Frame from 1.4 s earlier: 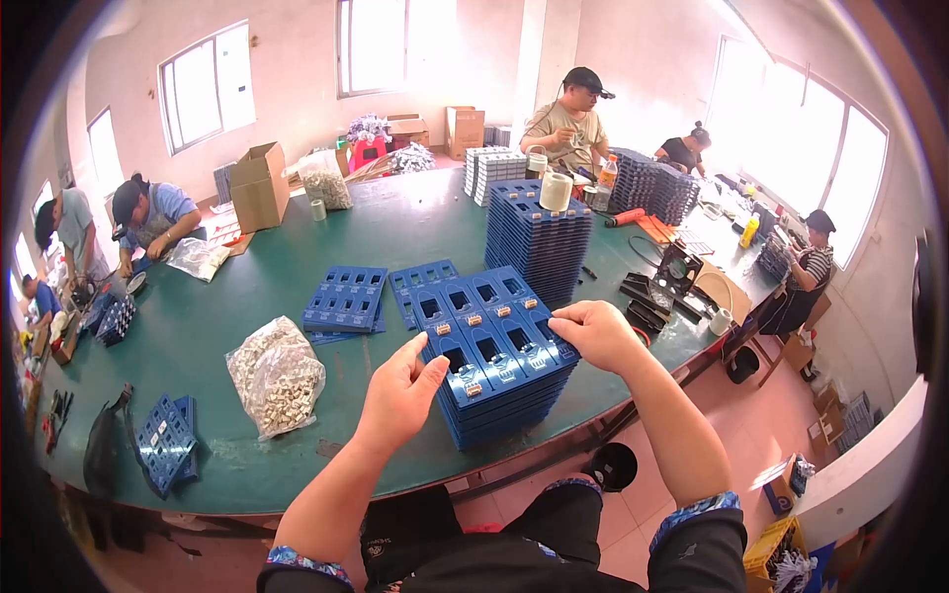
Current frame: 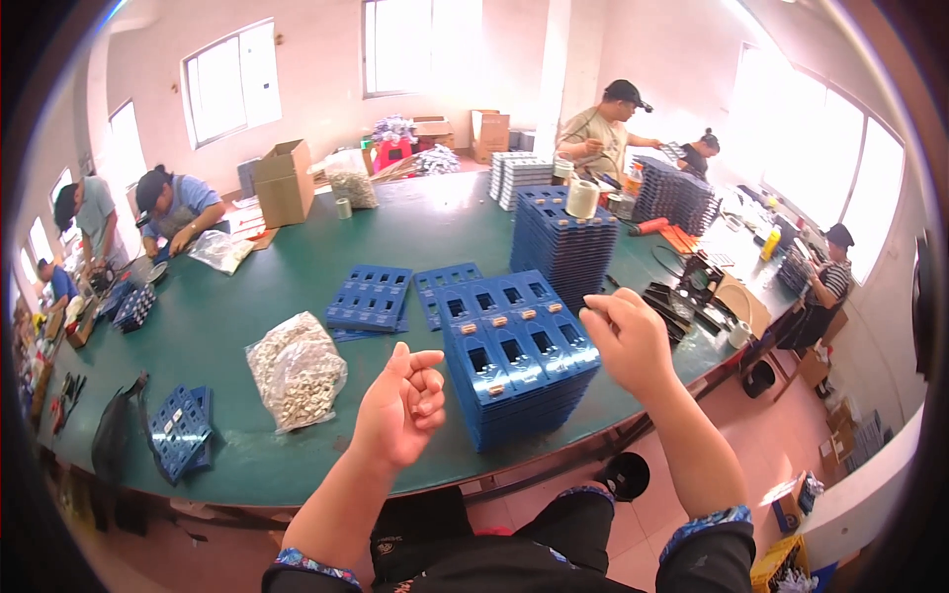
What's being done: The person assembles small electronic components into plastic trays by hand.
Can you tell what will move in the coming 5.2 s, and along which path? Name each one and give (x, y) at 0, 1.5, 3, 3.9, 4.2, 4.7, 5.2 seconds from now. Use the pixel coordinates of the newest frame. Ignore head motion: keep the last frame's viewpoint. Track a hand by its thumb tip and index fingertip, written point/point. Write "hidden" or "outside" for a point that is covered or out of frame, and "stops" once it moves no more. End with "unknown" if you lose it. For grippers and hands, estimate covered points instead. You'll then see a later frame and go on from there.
left hand: (394, 345)/(434, 361) (498, 416)/(481, 377) (493, 412)/(481, 394) (317, 381)/(301, 361) (312, 364)/(305, 351) (311, 358)/(308, 349) (315, 383)/(318, 380)
right hand: (584, 320)/(587, 305) (542, 364)/(545, 361) (541, 398)/(532, 386) (566, 487)/(558, 478) (561, 497)/(555, 489) (549, 511)/(544, 504) (536, 518)/(531, 510)

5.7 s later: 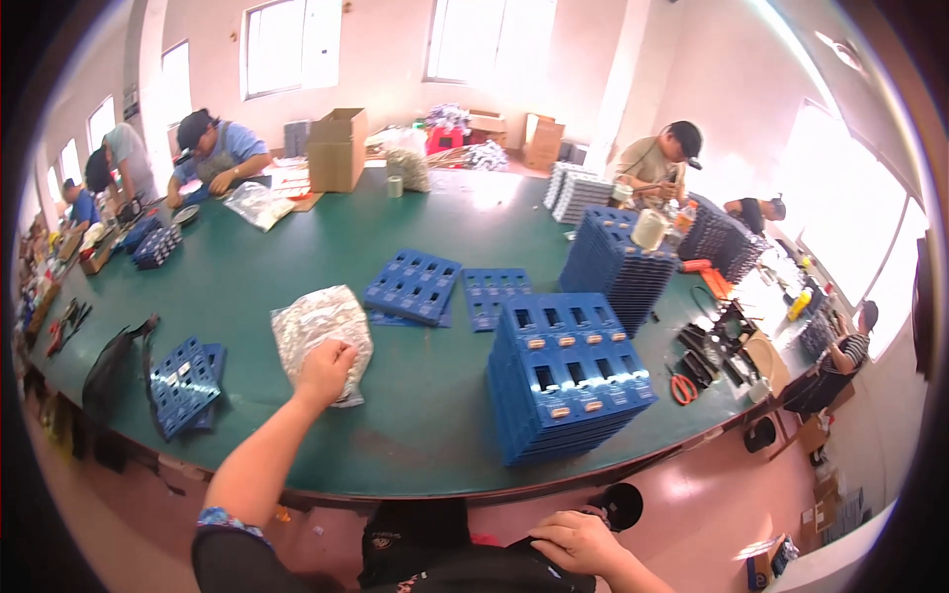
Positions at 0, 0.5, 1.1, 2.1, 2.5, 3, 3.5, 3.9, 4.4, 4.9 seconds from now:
handful of white connectors: hidden (452, 497) (508, 524) (517, 521) (520, 519) (512, 517) (510, 516) (506, 521) (526, 520) (534, 524)
small white connector: hidden hidden (535, 493) (603, 420) (625, 392) stops
left hand: (351, 352)/(350, 358) (448, 454)/(477, 483) (518, 493)/(525, 521) (559, 487)/(558, 522) (534, 492)/(549, 505) (526, 490)/(539, 503) (524, 489)/(536, 501) (523, 494)/(535, 505) (528, 474)/(554, 507) (537, 479)/(558, 513)
right hand: (537, 545)/(533, 536) (494, 508)/(493, 489) (536, 507)/(539, 496) (578, 498)/(579, 491) (632, 393)/(633, 390) (627, 402)/(629, 396) (629, 406)/(629, 391) (629, 424)/(621, 404) (557, 505)/(549, 495) (560, 510)/(556, 501)

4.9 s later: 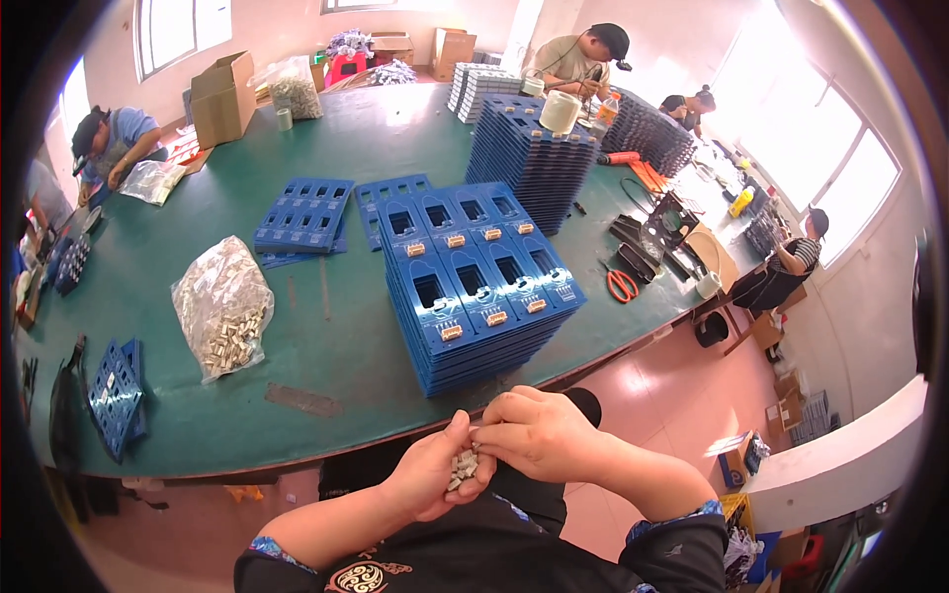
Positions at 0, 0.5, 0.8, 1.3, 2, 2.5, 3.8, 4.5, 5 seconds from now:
handful of white connectors: (464, 467) (460, 467) (457, 467) (453, 466) (427, 462) (346, 405) hidden hidden hidden
small white connector: (474, 442) (510, 385) (532, 350) (565, 291) (564, 293) (569, 296) stops
left hand: (456, 414)/(490, 451) (484, 430)/(488, 453) (492, 436)/(498, 456) (465, 435)/(478, 448) (438, 431)/(452, 444) (334, 365)/(352, 379) (242, 325)/(235, 336) (318, 274)/(306, 274) (399, 233)/(366, 218)
right hand: (489, 448)/(481, 439) (504, 443)/(502, 432) (533, 412)/(531, 404) (573, 298)/(572, 289) (580, 317)/(571, 301) (587, 324)/(577, 302) (632, 387)/(630, 377) (609, 407)/(606, 401) (609, 431)/(608, 419)

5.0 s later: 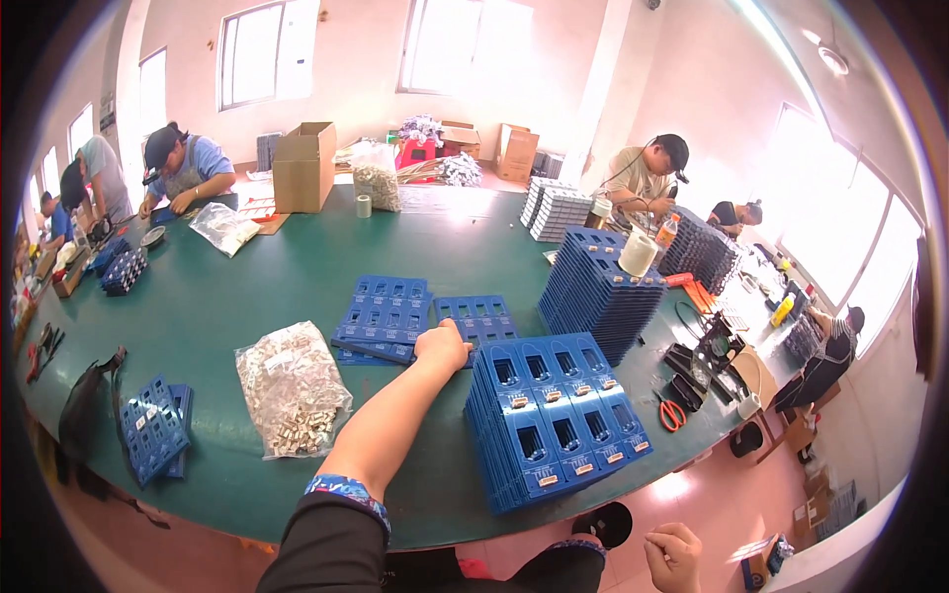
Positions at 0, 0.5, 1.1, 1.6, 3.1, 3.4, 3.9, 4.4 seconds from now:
blue circuit board panel: (385, 311) (382, 309) (451, 240) (574, 353) (550, 390) (548, 391) (550, 391) (547, 383)
left hand: (472, 349)/(441, 329) (457, 334)/(437, 326) (382, 270)/(385, 270) (543, 413)/(505, 359) (540, 490)/(474, 483) (536, 484)/(476, 489) (535, 487)/(480, 494) (496, 385)/(462, 400)
right hand: (649, 546)/(649, 537) (640, 551)/(641, 541) (693, 505)/(697, 489) (657, 402)/(643, 374) (626, 452)/(632, 429) (626, 449)/(634, 434) (629, 449)/(639, 440) (639, 450)/(641, 434)

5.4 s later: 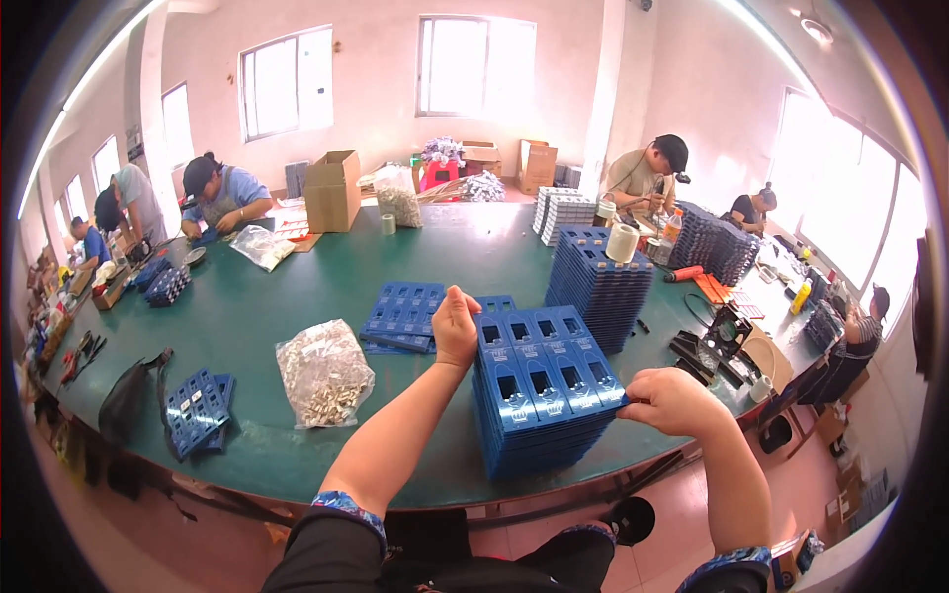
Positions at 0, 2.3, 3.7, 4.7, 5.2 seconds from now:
handful of white connectors: hidden hidden (397, 464) (412, 479) (416, 479)
small white connector: hidden hidden hidden (409, 463) (445, 437)
left hand: (456, 287)/(475, 310) (321, 371)/(328, 378) (383, 435)/(395, 442) (400, 449)/(411, 459) (405, 478)/(403, 493)
right hand: (623, 416)/(632, 409) (587, 548)/(589, 526) (415, 496)/(406, 478) (414, 467)/(417, 463) (416, 490)/(415, 485)

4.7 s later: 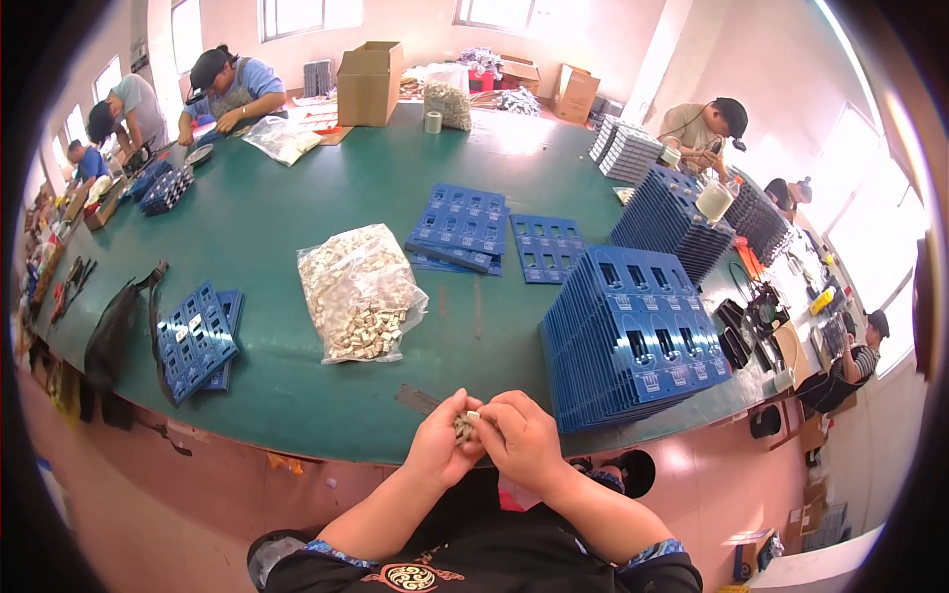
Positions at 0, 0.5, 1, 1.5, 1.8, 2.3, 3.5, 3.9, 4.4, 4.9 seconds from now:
handful of white connectors: (464, 428) (470, 429) (477, 430) (483, 430) (496, 422) (515, 411) (511, 397) stops
small white connector: (473, 415) (530, 391) (597, 358) (667, 319) (618, 305) stops
left hand: (451, 392)/(466, 405) (460, 430)/(456, 447) (490, 455)/(486, 477) (486, 405)/(503, 410) (506, 392)/(516, 396) (522, 373)/(533, 383) (503, 352)/(539, 371) (523, 360)/(554, 365) (522, 365)/(547, 365) (523, 367)/(544, 369)
right hand: (478, 421)/(483, 416) (479, 448)/(475, 441) (516, 480)/(507, 460) (675, 338)/(671, 330) (632, 308)/(630, 305) (622, 309)/(619, 306) (635, 327)/(619, 313) stops

